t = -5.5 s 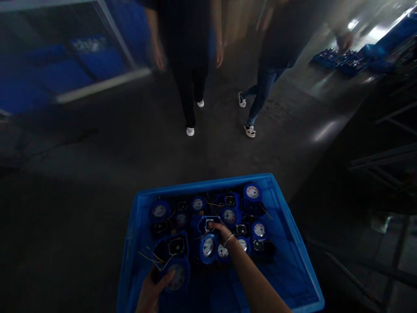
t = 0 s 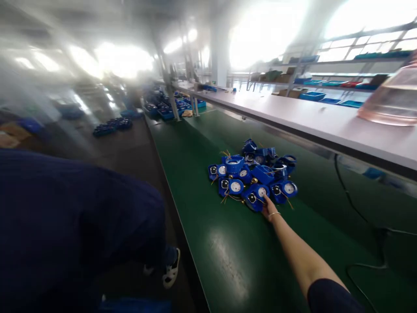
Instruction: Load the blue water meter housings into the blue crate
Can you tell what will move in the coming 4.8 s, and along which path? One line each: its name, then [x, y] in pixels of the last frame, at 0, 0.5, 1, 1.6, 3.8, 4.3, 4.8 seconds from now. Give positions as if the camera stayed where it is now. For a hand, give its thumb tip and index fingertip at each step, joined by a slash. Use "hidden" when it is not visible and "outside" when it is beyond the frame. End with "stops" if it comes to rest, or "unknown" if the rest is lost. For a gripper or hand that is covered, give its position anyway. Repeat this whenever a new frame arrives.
blue water meter housing: [257, 197] [234, 270] outside hidden hidden hidden hidden

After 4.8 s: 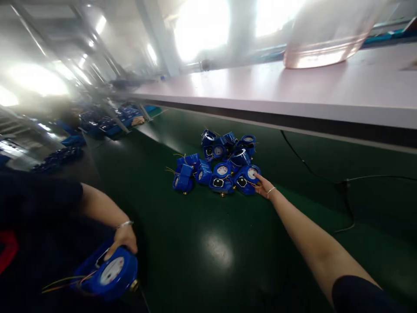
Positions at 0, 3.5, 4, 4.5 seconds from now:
blue water meter housing: [222, 177] outside hidden hidden
right hand: [253, 175]/[249, 176] outside unknown

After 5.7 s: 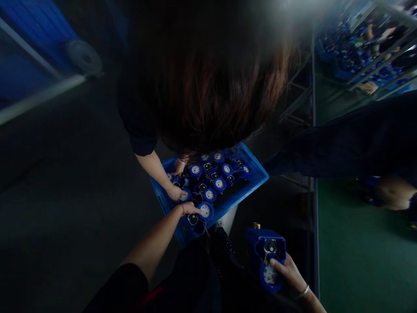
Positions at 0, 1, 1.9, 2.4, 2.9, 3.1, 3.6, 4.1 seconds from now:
blue water meter housing: [269, 259] [267, 232] [250, 225] [232, 225] [234, 228] [229, 216] [228, 204] [231, 202]
left hand: [202, 211]/[197, 212] [193, 206]/[191, 207] [192, 214]/[187, 207] [197, 217]/[200, 216] [229, 234]/[223, 219] [224, 226]/[216, 208] [225, 216]/[217, 201] [230, 215]/[219, 201]
right hand: [269, 259]/[268, 252] [267, 232]/[264, 228] [250, 223]/[247, 220] [232, 224]/[229, 220] [234, 230]/[232, 218] [234, 226]/[232, 203] [232, 205]/[226, 194] [236, 203]/[230, 191]

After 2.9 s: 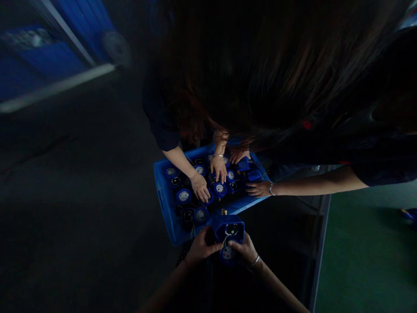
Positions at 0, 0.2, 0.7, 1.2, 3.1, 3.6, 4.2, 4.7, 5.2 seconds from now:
blue water meter housing: [229, 240] [226, 226] [227, 213] [230, 212] hidden hidden hidden hidden hidden
left hand: [223, 245]/[220, 227] [219, 236]/[214, 214] [223, 224]/[217, 207] [228, 225]/[219, 207] unknown
right hand: [229, 242]/[229, 229] [230, 237]/[231, 213] [231, 214]/[227, 202] [236, 213]/[232, 199] unknown

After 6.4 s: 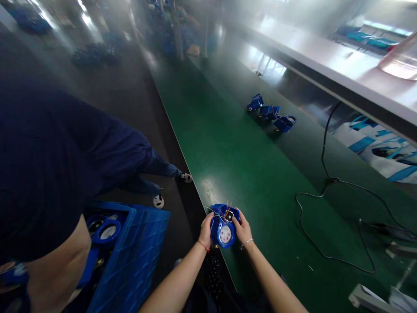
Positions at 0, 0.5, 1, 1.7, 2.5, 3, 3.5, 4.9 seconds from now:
blue water meter housing: [223, 226] [230, 213] [244, 185] [238, 191] [230, 199] [204, 228] outside hidden
blue water meter housing: [284, 123] [284, 123] [284, 123] [286, 123] [251, 197] [245, 215] [146, 285] outside
left hand: [215, 213]/[215, 213] [225, 208]/[217, 204] unknown
right hand: [232, 217]/[234, 208] [232, 209]/[234, 199] [247, 184]/[245, 183] [292, 124]/[289, 125] [258, 206]/[254, 207] [249, 210]/[244, 201] [121, 301]/[136, 278] outside

